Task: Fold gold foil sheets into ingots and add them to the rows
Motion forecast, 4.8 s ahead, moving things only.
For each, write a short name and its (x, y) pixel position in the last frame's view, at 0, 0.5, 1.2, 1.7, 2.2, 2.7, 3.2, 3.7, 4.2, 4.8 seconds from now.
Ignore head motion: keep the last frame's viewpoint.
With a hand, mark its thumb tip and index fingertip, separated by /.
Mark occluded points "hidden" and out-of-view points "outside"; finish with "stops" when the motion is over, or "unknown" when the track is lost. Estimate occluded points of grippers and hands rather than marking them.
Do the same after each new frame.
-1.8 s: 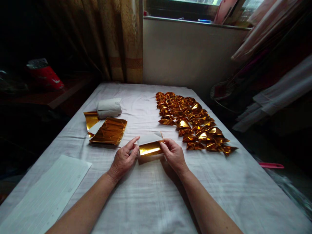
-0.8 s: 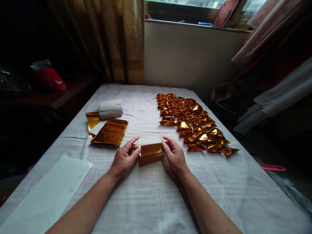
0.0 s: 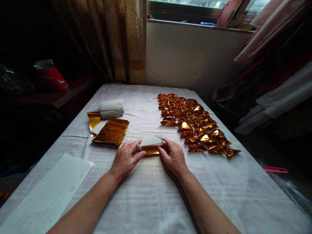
gold foil sheet with white backing: (151, 146) (150, 147) (152, 150) (153, 152) (152, 154) (152, 153) (152, 148) stops
left hand: (141, 150)/(141, 140) (141, 152)/(143, 143) (144, 157)/(148, 152) (146, 159)/(147, 156) (145, 157)/(146, 154) (145, 167)/(150, 159) (147, 162)/(149, 155) (145, 154)/(145, 155) (144, 153)/(143, 153) (143, 153)/(144, 152)
right hand: (161, 149)/(160, 139) (162, 149)/(160, 139) (162, 153)/(159, 153) (162, 151)/(160, 152) (162, 151)/(161, 149) (161, 150)/(161, 151) (150, 159)/(149, 158) (150, 156)/(151, 157) (150, 154)/(151, 155) (150, 159)/(145, 156)

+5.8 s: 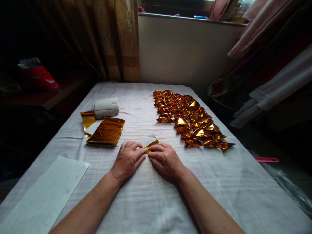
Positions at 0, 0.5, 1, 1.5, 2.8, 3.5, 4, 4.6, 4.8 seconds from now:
left hand: (144, 154)/(147, 151) (149, 153)/(148, 149) (145, 147)/(146, 148) (143, 156)/(145, 152) (144, 159)/(149, 151) (145, 160)/(150, 153) (145, 159)/(149, 152) (145, 157)/(149, 152) (141, 154)/(147, 149)
right hand: (151, 156)/(146, 156) (158, 149)/(151, 146) (157, 148)/(151, 143) (153, 151)/(150, 151) (152, 145)/(153, 147) (148, 145)/(154, 147) (149, 143)/(153, 144) (152, 150)/(148, 148) (149, 152)/(148, 149)

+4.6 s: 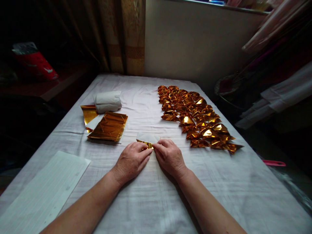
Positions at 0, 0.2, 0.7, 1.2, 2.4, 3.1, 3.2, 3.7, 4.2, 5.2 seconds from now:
left hand: (149, 156)/(153, 151) (145, 153)/(151, 148) (141, 148)/(143, 142) (143, 151)/(143, 146) (142, 143)/(142, 143) (142, 141)/(141, 138) (142, 141)/(141, 138) (141, 141)/(140, 139) (141, 142)/(140, 140) (145, 145)/(146, 140)
right hand: (156, 149)/(152, 146) (153, 151)/(152, 147) (149, 152)/(153, 148) (151, 152)/(153, 149) (156, 142)/(155, 143) (156, 141)/(155, 141) (157, 141)/(155, 140) (157, 141)/(156, 143) (150, 146)/(148, 138) (151, 156)/(152, 140)

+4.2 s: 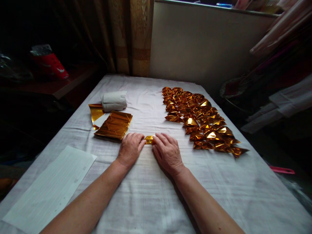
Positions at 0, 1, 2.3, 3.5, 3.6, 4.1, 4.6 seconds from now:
left hand: (145, 141)/(144, 140) (148, 144)/(150, 139) (140, 157)/(143, 145) (150, 145)/(149, 141) (149, 144)/(150, 141) (149, 143)/(151, 144) (155, 148)/(157, 144)
right hand: (154, 145)/(152, 138) (154, 155)/(155, 140) (154, 153)/(155, 139) (159, 150)/(157, 141) (159, 149)/(157, 140) (160, 148)/(157, 149) (157, 149)/(155, 149)

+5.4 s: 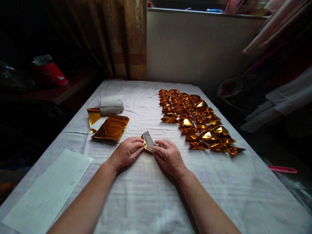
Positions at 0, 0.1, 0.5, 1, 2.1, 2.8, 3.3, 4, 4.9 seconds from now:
right hand: (155, 152)/(151, 148) (155, 151)/(151, 149) (151, 152)/(148, 153) (152, 149)/(151, 145) (153, 145)/(153, 148) (155, 143)/(154, 143) (152, 134)/(153, 134) (157, 140)/(154, 134) (160, 151)/(154, 148)

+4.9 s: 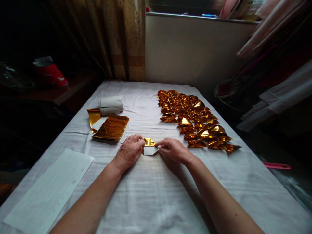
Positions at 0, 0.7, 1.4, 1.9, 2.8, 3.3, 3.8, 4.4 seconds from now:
gold foil sheet with white backing: (150, 147) (149, 147) (148, 145) (148, 145) (148, 147) (146, 146) (146, 145) (146, 142)
left hand: (140, 146)/(144, 149) (144, 155)/(149, 148) (149, 165)/(153, 154) (146, 163)/(152, 153) (141, 152)/(144, 151) (141, 152)/(144, 148) (141, 152)/(144, 148) (139, 144)/(138, 145)
right hand: (159, 150)/(154, 147) (156, 146)/(155, 146) (155, 148)/(156, 146) (154, 150)/(154, 147) (156, 148)/(154, 148) (151, 153)/(151, 148) (151, 148)/(152, 148) (153, 144)/(154, 147)

